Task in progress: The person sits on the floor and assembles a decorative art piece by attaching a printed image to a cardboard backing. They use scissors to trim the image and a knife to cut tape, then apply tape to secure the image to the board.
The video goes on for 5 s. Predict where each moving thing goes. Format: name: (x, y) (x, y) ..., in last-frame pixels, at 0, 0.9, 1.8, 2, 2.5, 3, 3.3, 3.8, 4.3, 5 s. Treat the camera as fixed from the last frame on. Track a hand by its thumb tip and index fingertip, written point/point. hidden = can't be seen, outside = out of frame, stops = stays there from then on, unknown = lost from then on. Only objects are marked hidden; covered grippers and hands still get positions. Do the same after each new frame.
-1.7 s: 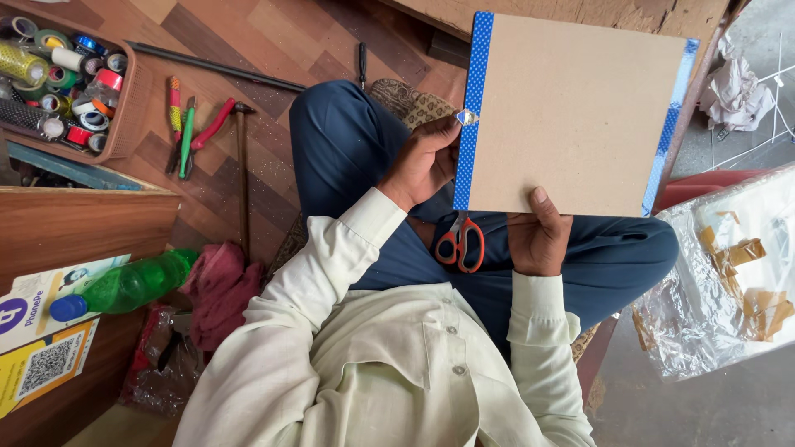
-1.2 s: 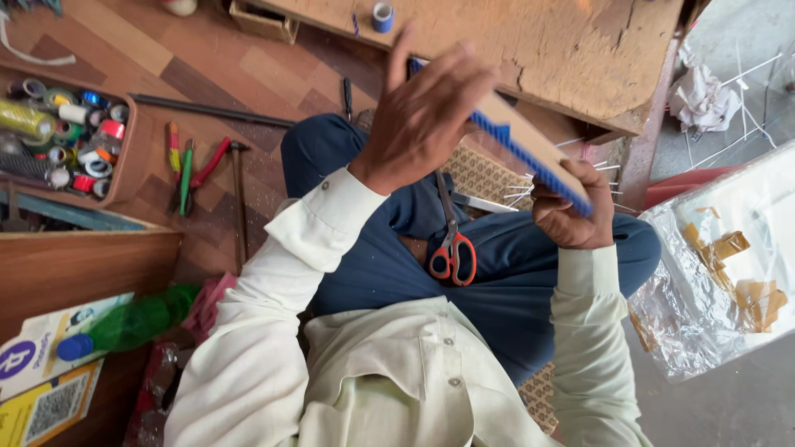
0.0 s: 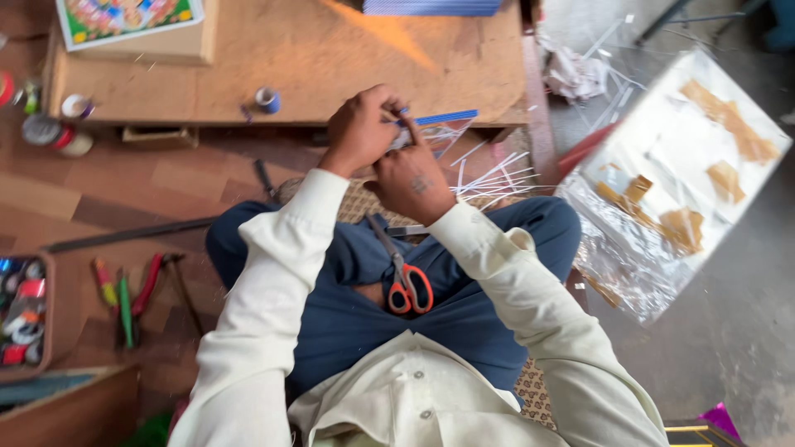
cardboard panel with deity print and blue taped edges: (416, 129) (415, 129) (408, 135) (409, 135) (402, 141) (394, 146) (401, 143) (421, 143) (437, 163) (383, 96)
left hand: (395, 124)/(400, 108) (398, 121)/(401, 103) (401, 113)/(399, 107) (404, 111)/(399, 108) (403, 113)/(397, 114) (381, 112)/(379, 107) (397, 132)/(399, 114) (397, 138)/(395, 128) (421, 171)/(429, 171) (280, 116)/(266, 96)
right hand: (372, 190)/(390, 178) (367, 191)/(380, 159) (374, 176)/(389, 170) (395, 155)/(402, 152) (414, 137)/(414, 111) (402, 147)/(396, 130) (401, 137)/(401, 129) (445, 135)/(461, 103) (488, 160)/(459, 162) (405, 135)/(396, 134)

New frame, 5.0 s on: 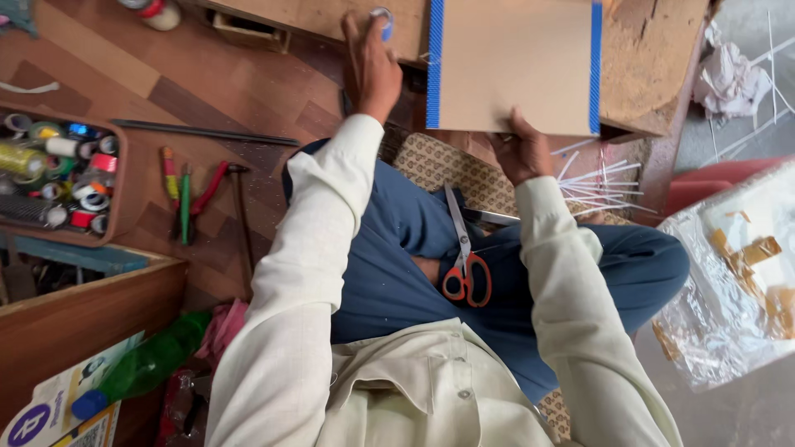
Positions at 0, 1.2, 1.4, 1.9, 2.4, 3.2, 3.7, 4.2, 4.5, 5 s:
cardboard panel with deity print and blue taped edges: (514, 56) (549, 28) (672, 25) (521, 48) (530, 84) stops
roll of blue polka-dot tape: (381, 24) (365, 40) (382, 38) (468, 91) (497, 138) (462, 152) (402, 120) (408, 113) stops
left hand: (388, 46)/(381, 18) (371, 45)/(367, 45) (385, 44)/(383, 45) (462, 98)/(461, 88) (489, 149)/(487, 139) (475, 166)/(462, 155) (429, 127)/(403, 121) (429, 116)/(420, 114) stops
right hand: (519, 110)/(508, 104) (540, 87)/(569, 45) (674, 74)/(657, 54) (518, 97)/(498, 109) (504, 149)/(503, 135) (537, 143)/(540, 150) (593, 138)/(589, 147) (593, 137)/(589, 147) (594, 136)/(590, 146) (598, 132)/(595, 145)

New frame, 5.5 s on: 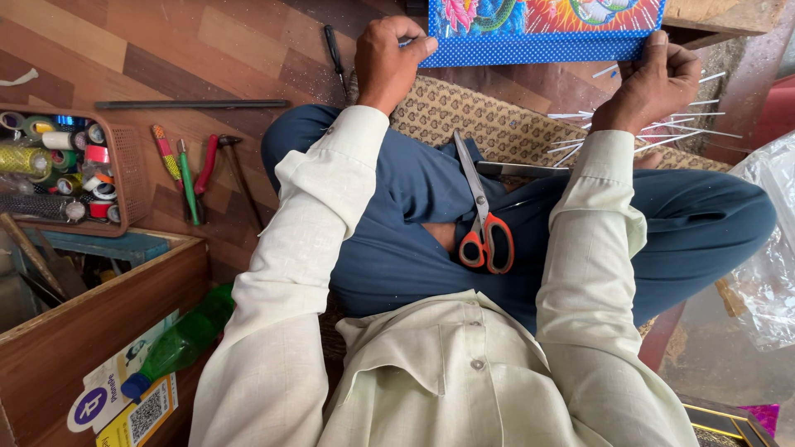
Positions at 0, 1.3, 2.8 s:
roll of blue polka-dot tape: (411, 47) (430, 51) (443, 57)
orange-handled scissors: (483, 211) (483, 211) (475, 161)
left hand: (433, 42)/(422, 41) (437, 40)/(435, 43) (456, 34)/(459, 35)
right hand: (666, 34)/(661, 53) (552, 27)/(572, 36) (477, 174)/(461, 173)

